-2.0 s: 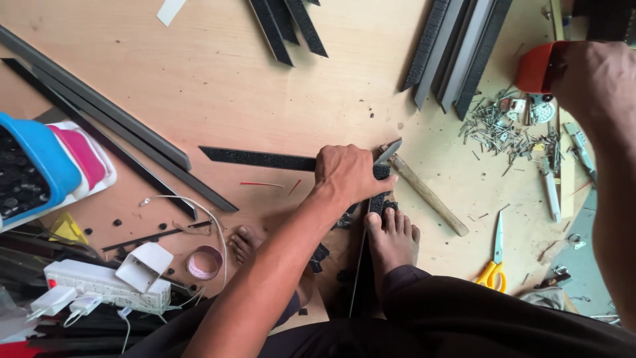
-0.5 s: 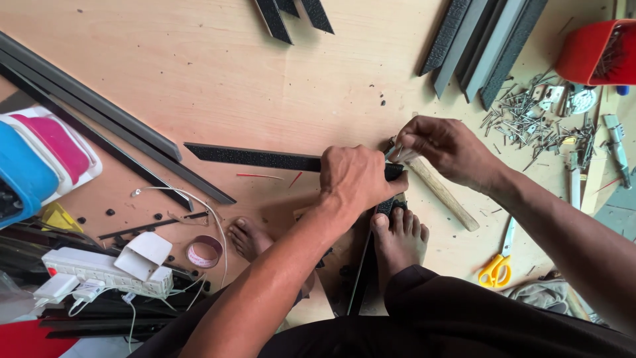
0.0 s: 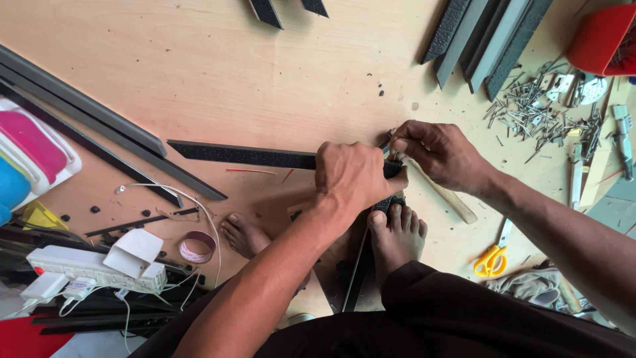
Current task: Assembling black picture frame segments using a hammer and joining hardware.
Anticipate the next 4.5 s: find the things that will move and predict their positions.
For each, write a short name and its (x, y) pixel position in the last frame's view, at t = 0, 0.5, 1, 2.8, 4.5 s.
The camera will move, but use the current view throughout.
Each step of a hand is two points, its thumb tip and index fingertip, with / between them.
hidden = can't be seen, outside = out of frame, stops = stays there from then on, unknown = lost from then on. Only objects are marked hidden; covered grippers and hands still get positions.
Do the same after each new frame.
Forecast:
wooden-handled hammer: (437, 189) (437, 189) (437, 189) hidden (515, 107)
left hand: (409, 181)/(365, 178) (409, 180)/(367, 177) (404, 179)/(367, 177) (406, 176)/(366, 185) (404, 189)/(370, 195)
right hand: (395, 148)/(391, 150) (401, 166)/(385, 132) (400, 173)/(387, 117) unknown

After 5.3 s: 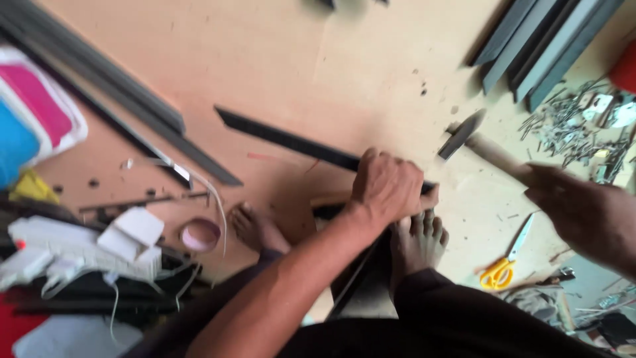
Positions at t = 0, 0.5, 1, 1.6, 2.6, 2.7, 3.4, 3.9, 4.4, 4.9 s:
wooden-handled hammer: (512, 166) (480, 145) (455, 134) (469, 158) stops
L-shaped pair of black frame segments: (336, 157) (325, 138) outside hidden hidden hidden hidden hidden hidden hidden
short dark frame strip: (139, 121) (139, 121) (139, 121) (139, 121) (139, 121) (139, 121) (139, 121) (89, 61) (99, 92) (19, 170)
long grey-backed frame strip: (558, 42) (558, 42) (558, 42) (558, 42) (558, 42) (558, 42) outside outside outside outside
left hand: (437, 189)/(397, 194) (429, 167)/(396, 160) outside (351, 79)/outside (357, 76)/outside (355, 76)/outside (185, 85)/(136, 83) (200, 111)/(150, 101) (196, 118)/(152, 115) (183, 150)/(167, 156)
right hand: (514, 202)/(510, 175) (494, 184)/(505, 164) (467, 172)/(478, 150) outside unknown

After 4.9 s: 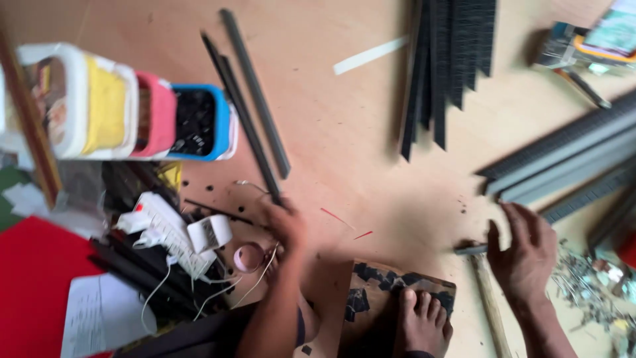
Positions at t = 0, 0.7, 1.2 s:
short dark frame strip: (256, 149) (352, 175) (363, 166)
long black frame strip with grey back: (581, 167) (562, 244) (604, 205)
left hand: (289, 194)/(275, 194) (362, 177)/(357, 175) (368, 168)/(367, 167)
right hand: (496, 224)/(508, 206) (529, 194)/(529, 178) (534, 188)/(536, 186)

